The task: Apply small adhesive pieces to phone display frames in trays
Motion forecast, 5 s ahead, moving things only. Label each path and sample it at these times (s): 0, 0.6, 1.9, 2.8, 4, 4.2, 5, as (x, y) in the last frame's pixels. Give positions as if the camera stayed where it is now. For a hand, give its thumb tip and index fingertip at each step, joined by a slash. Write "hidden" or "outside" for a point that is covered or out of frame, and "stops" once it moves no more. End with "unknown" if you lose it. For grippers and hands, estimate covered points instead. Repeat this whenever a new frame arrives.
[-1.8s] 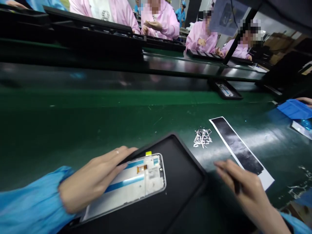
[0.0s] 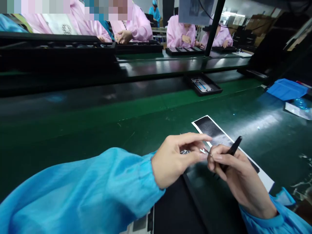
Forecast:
black tweezers: (230, 153) (281, 210) (279, 189) (268, 168) (275, 179) (273, 179) (271, 178)
small thin flex cable strip: (205, 151) (251, 212) hidden hidden (229, 178) stops
left hand: (205, 154)/(212, 143) (266, 224)/(246, 218) (220, 184)/(219, 192) (222, 183)/(227, 186) (226, 180)/(233, 187) stops
right hand: (211, 153)/(214, 164) (253, 197)/(253, 214) (275, 191)/(269, 190) (252, 165)/(252, 166) (258, 175)/(256, 176) (255, 174)/(253, 177) (252, 173)/(252, 176)

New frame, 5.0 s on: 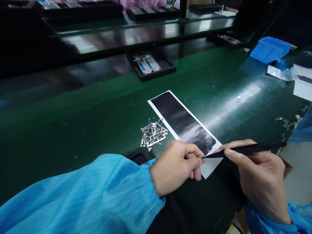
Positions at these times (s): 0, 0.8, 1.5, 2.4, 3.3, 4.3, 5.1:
black tweezers: (245, 150) (245, 150) (250, 150) (229, 195) (233, 212) (218, 229) (281, 193)
small thin flex cable strip: (203, 158) (203, 157) (205, 157) (195, 192) outside (168, 223) outside
left hand: (202, 161)/(207, 168) (203, 160)/(208, 169) (204, 159)/(209, 168) (193, 188)/(198, 200) outside (163, 220)/outside outside
right hand: (226, 149)/(225, 152) (226, 149)/(226, 152) (232, 147)/(229, 150) (196, 197)/(205, 215) (192, 216)/(199, 232) (170, 231)/outside (239, 183)/(238, 187)

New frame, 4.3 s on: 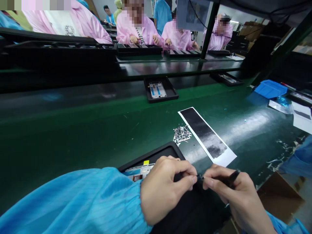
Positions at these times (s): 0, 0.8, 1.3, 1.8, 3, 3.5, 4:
black tweezers: (230, 179) (271, 180) (281, 167) (283, 169) hidden hidden hidden
small thin flex cable strip: (200, 178) (213, 189) (183, 194) (177, 187) (130, 168) (141, 168) (151, 167)
left hand: (197, 176)/(197, 190) (208, 182)/(215, 199) (179, 191)/(178, 200) (177, 183)/(174, 200) (124, 164)/(129, 174) (146, 162)/(145, 177) (148, 162)/(148, 176)
right hand: (203, 178)/(204, 190) (243, 172)/(242, 180) (263, 162)/(275, 174) (256, 162)/(259, 167) unknown

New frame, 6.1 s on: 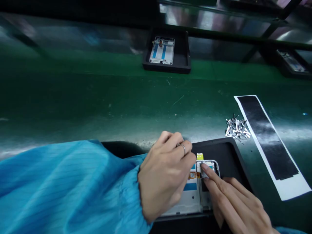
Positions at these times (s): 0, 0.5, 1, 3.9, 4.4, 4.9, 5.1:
black tray with phone display frame: (167, 51) (167, 51) (167, 51) hidden hidden (186, 177) (186, 177)
left hand: (195, 157)/(190, 172) (190, 155)/(187, 170) (182, 154)/(178, 169) unknown
right hand: (223, 197)/(203, 183) (220, 201)/(196, 182) (206, 192)/(196, 180) unknown

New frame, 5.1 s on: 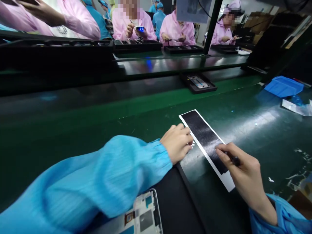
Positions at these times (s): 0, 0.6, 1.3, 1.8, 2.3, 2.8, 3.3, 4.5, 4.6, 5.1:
black tweezers: (233, 158) (228, 161) (218, 143) (237, 223) (292, 206) (270, 168) (264, 159) (274, 170) stops
small thin flex cable strip: hidden (196, 139) (193, 142) (213, 163) (238, 163) hidden hidden (228, 169) stops
left hand: (189, 146)/(188, 149) (195, 137)/(194, 141) (183, 144)/(190, 142) (216, 151)/(219, 159) (241, 166)/(240, 169) (229, 177)/(227, 179) (231, 175)/(230, 177) (223, 173)/(232, 174) stops
right hand: (220, 152)/(216, 154) (215, 154)/(211, 159) (203, 140)/(201, 150) (228, 188)/(212, 173) (255, 186)/(250, 181) (251, 167)/(250, 168) (249, 158)/(248, 160) (251, 165)/(251, 165) (250, 165)/(248, 165) (249, 166)/(248, 167)

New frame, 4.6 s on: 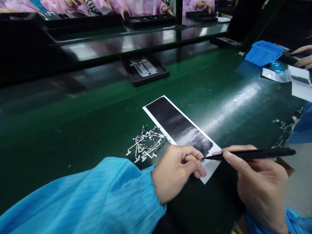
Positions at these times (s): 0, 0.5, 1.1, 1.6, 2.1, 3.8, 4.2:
black tweezers: (250, 155) (248, 154) (251, 158) (241, 195) outside hidden hidden
small thin flex cable strip: (203, 159) (203, 159) (203, 161) (201, 176) outside (81, 227) (76, 229)
left hand: (199, 165)/(207, 166) (200, 164)/(207, 166) (201, 164)/(208, 168) (197, 160)/(198, 169) (159, 233)/outside (74, 221)/outside (68, 226)/outside
right hand: (224, 152)/(222, 153) (223, 153)/(222, 155) (225, 155)/(226, 155) (208, 183)/(207, 182) outside unknown

